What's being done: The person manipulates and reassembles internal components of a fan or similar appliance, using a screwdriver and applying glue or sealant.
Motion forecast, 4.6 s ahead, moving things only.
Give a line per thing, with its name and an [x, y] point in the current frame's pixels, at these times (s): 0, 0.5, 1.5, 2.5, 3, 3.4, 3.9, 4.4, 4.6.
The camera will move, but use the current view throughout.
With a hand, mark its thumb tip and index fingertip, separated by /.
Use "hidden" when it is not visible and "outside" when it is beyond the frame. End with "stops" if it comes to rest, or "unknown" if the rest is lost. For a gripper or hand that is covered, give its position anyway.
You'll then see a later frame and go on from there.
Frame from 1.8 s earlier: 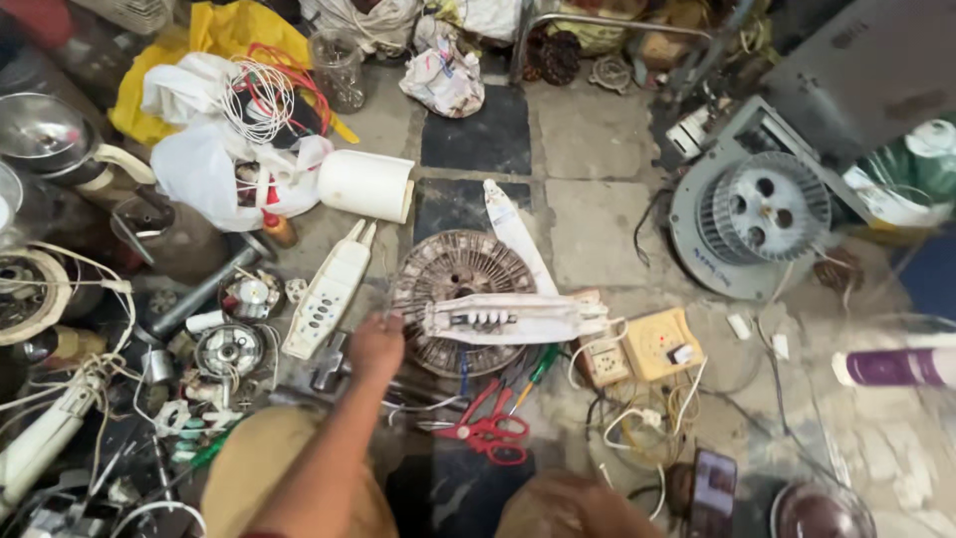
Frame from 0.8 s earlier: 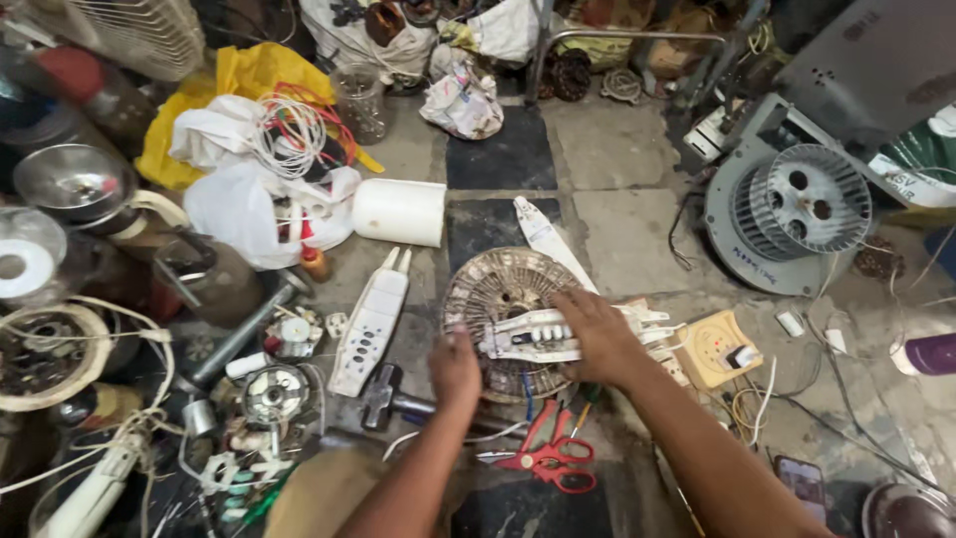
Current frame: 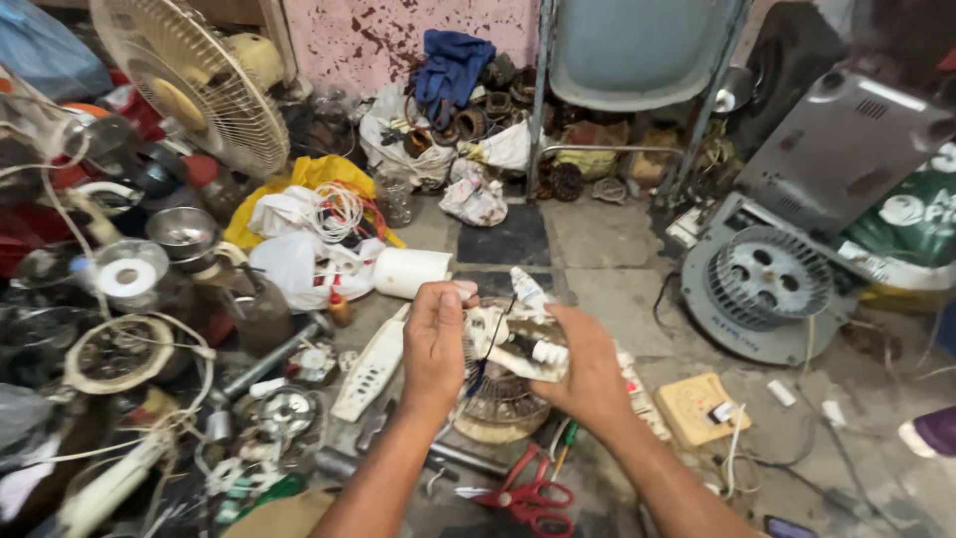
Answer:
white plastic fan switch housing with push buttons: [523, 345] [518, 355] [500, 358] [504, 351] [503, 355] [507, 354] stops
left hand: [449, 289]/[466, 290] [506, 394]/[468, 344] [479, 383]/[449, 343] [476, 364]/[444, 330] [461, 362]/[444, 334] [462, 366]/[442, 343] [462, 372]/[447, 348] [460, 368]/[449, 343] [461, 369]/[456, 346]
right hand: [537, 381]/[550, 303] [513, 397]/[549, 320] [507, 392]/[523, 320] [503, 390]/[522, 315] [505, 388]/[509, 310] stops

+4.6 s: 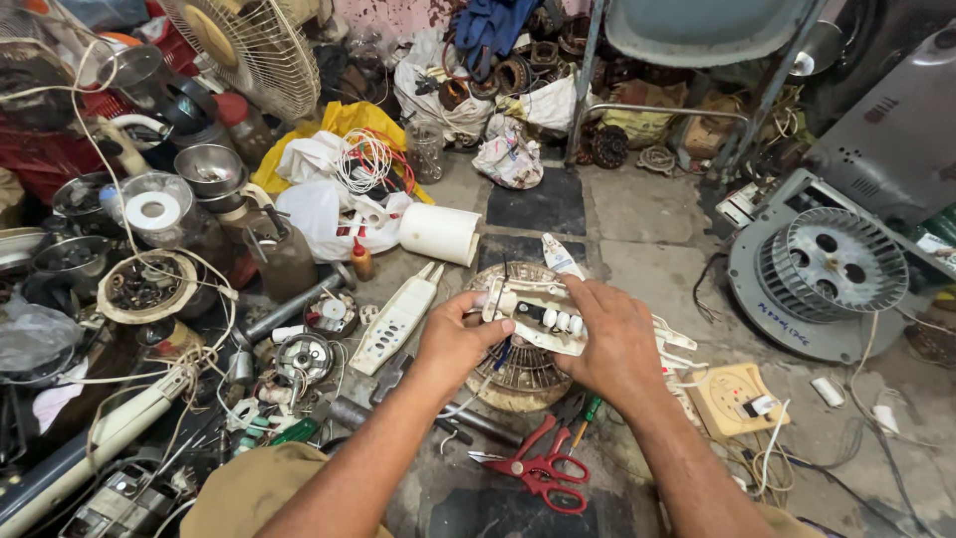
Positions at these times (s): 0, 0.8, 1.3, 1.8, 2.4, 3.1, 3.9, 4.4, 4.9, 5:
white plastic fan switch housing with push buttons: [568, 318] [552, 325] [572, 405] [563, 409] [553, 413] [541, 413] [521, 390] stops
left hand: [509, 327]/[506, 303] [508, 321]/[495, 292] [524, 347]/[523, 315] [524, 326]/[520, 315] [507, 323]/[511, 311] [519, 325]/[509, 286] [520, 331]/[494, 272] [526, 331]/[494, 275] stops
right hand: [561, 357]/[568, 276] [543, 370]/[567, 285] [546, 327]/[526, 322] [537, 328]/[522, 327] [536, 322]/[514, 329] [542, 319]/[515, 321] [526, 344]/[523, 313] [528, 336]/[525, 306] stops

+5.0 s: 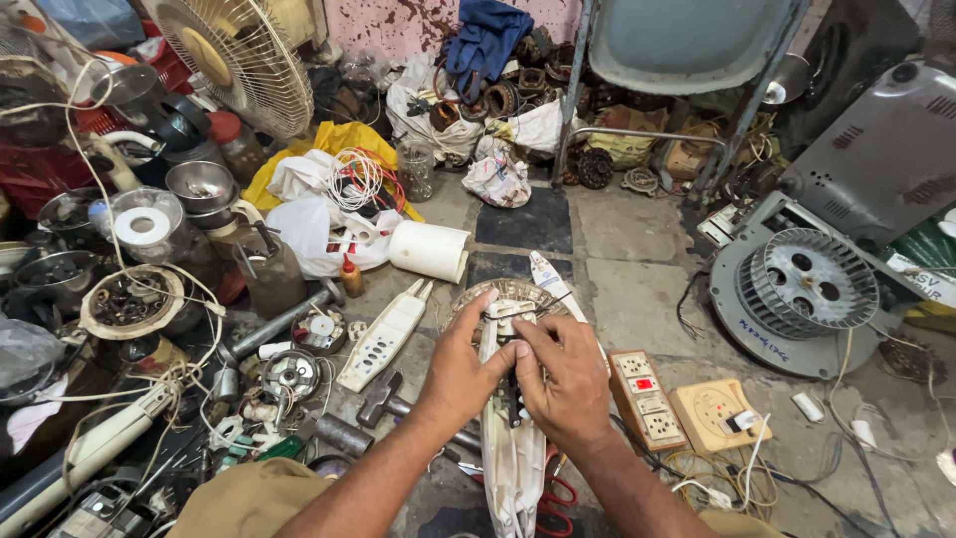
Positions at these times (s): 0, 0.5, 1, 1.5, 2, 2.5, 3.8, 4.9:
white plastic fan switch housing with push buttons: [511, 407] [504, 392] [502, 381] [513, 368] [525, 355] [541, 346] [593, 326] [588, 323]
left hand: [519, 345]/[488, 290] [521, 350]/[492, 289] [519, 351]/[488, 287] [518, 336]/[475, 275] [529, 383]/[513, 331] [577, 438]/[589, 423] [593, 403]/[617, 381] [586, 408]/[573, 395]
right hand: [519, 347]/[517, 321] [535, 344]/[532, 314] [540, 352]/[526, 315] [531, 345]/[512, 314] [523, 381]/[539, 311] [537, 349]/[553, 298] [625, 302]/[562, 304] [624, 296]/[565, 291]

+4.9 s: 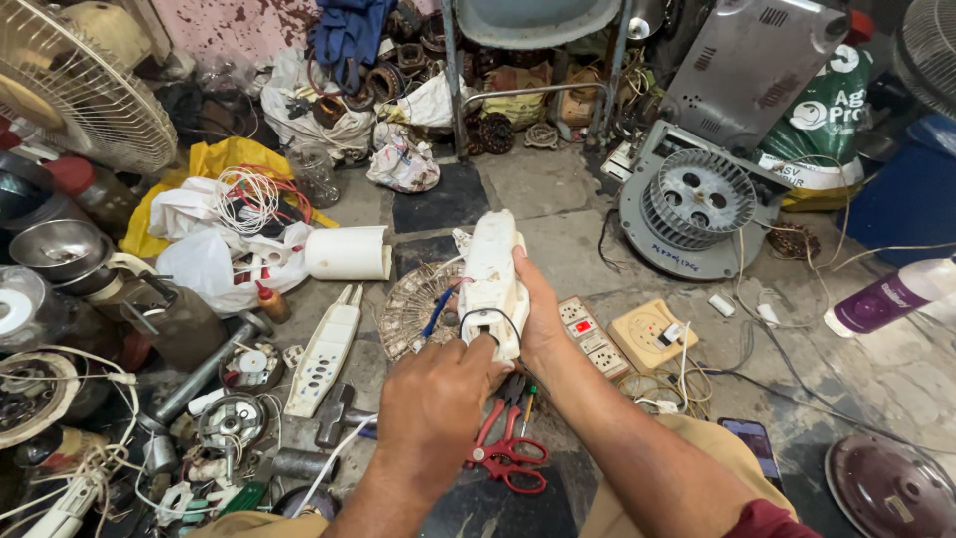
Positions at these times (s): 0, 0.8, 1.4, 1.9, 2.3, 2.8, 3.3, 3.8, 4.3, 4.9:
white plastic fan switch housing with push buttons: [491, 284] [479, 283] [482, 293] [471, 280] [474, 278] [472, 279] [471, 281] [472, 286] [468, 287] [436, 290]
left hand: [499, 368]/[484, 358] [467, 347]/[452, 319] [445, 340]/[438, 316] [410, 322]/[412, 307] [411, 323]/[410, 311] [414, 320]/[406, 306] [409, 321]/[402, 303] [405, 320]/[402, 309] [410, 320]/[405, 308] [389, 294]/[390, 284]
right hand: [523, 249]/[471, 258] [512, 245]/[472, 253] [506, 254]/[475, 267] [487, 260]/[470, 270] [482, 260]/[473, 273] [486, 259]/[475, 269] [484, 260]/[473, 273] [484, 266]/[471, 280] [491, 265]/[475, 288] [494, 273]/[455, 305]

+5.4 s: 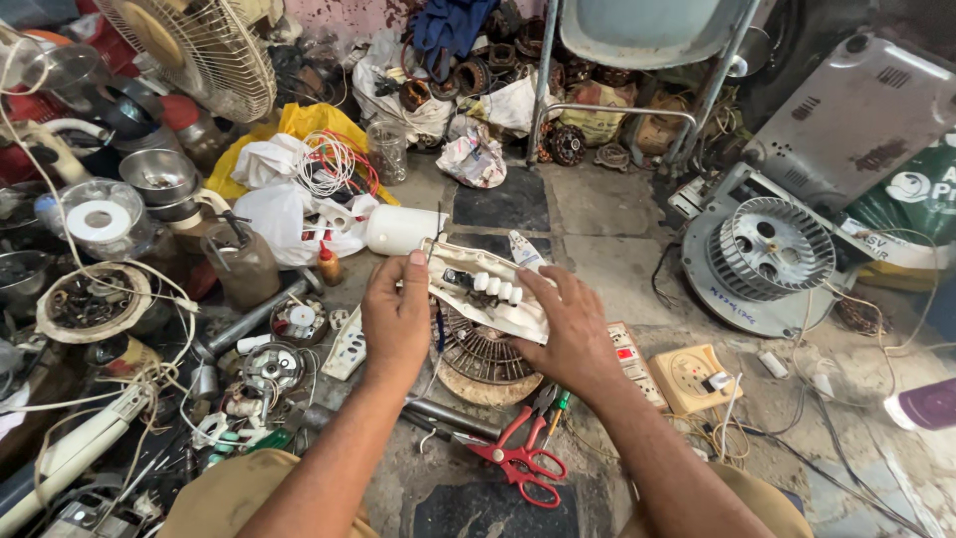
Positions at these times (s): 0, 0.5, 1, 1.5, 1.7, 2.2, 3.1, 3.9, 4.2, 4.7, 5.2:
white plastic fan switch housing with push buttons: [493, 293] [498, 291] [506, 287] [514, 287] [519, 291] [569, 311] [518, 295] [510, 291] [508, 292] [493, 284] [500, 283]
left hand: [418, 256]/[425, 270] [400, 265]/[425, 268] [413, 267]/[421, 274] [416, 274]/[423, 272] [455, 295]/[460, 291] [627, 416]/[587, 366] [519, 333]/[507, 300] [471, 302]/[458, 264] [462, 302]/[451, 270] [419, 280]/[404, 245] [419, 284]/[400, 253]
right hand: [518, 342]/[522, 266] [524, 332]/[531, 259] [538, 327]/[544, 257] [547, 319]/[551, 253] [550, 318]/[563, 255] [586, 265]/[552, 250] [516, 323]/[546, 266] [515, 320]/[550, 262] [517, 325]/[549, 260] [523, 329]/[546, 258] [531, 332]/[549, 254]

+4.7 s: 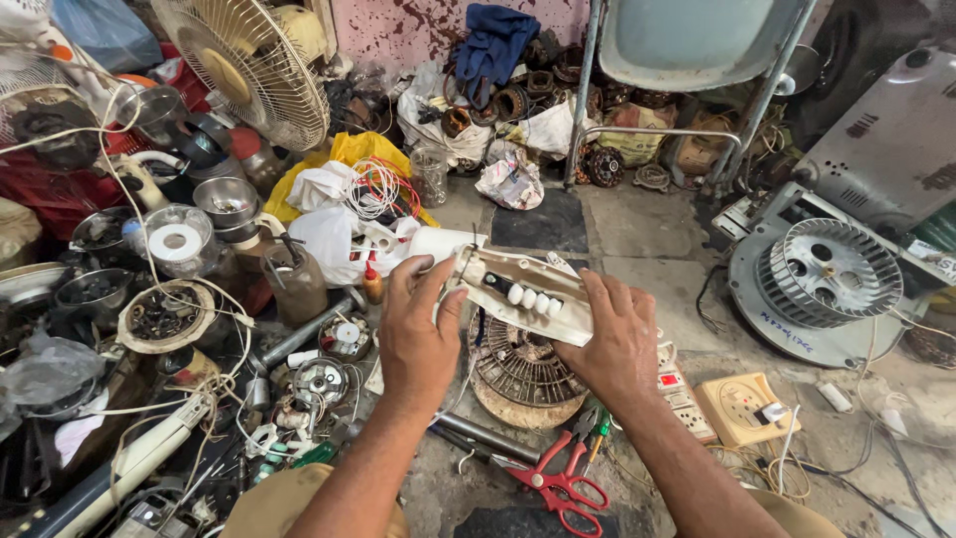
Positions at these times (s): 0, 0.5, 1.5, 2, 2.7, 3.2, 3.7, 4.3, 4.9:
white plastic fan switch housing with push buttons: [535, 297] [542, 296] [547, 443] [541, 456] [541, 460] [496, 391] [498, 400] [522, 430] [518, 432]
left hand: [465, 292]/[453, 258] [465, 296]/[448, 266] [508, 313]/[538, 324] [507, 321]/[534, 337] [501, 325]/[528, 336] [465, 306]/[465, 286] [460, 299]/[463, 284] [467, 296]/[499, 300] [460, 301]/[488, 307]
right hand: [563, 343]/[587, 273] [572, 345]/[590, 270] [561, 338]/[540, 308] [538, 359]/[520, 334] [547, 365]/[524, 341] [520, 367]/[534, 345] [530, 375]/[514, 342] [515, 392]/[504, 331] [505, 383]/[498, 342]

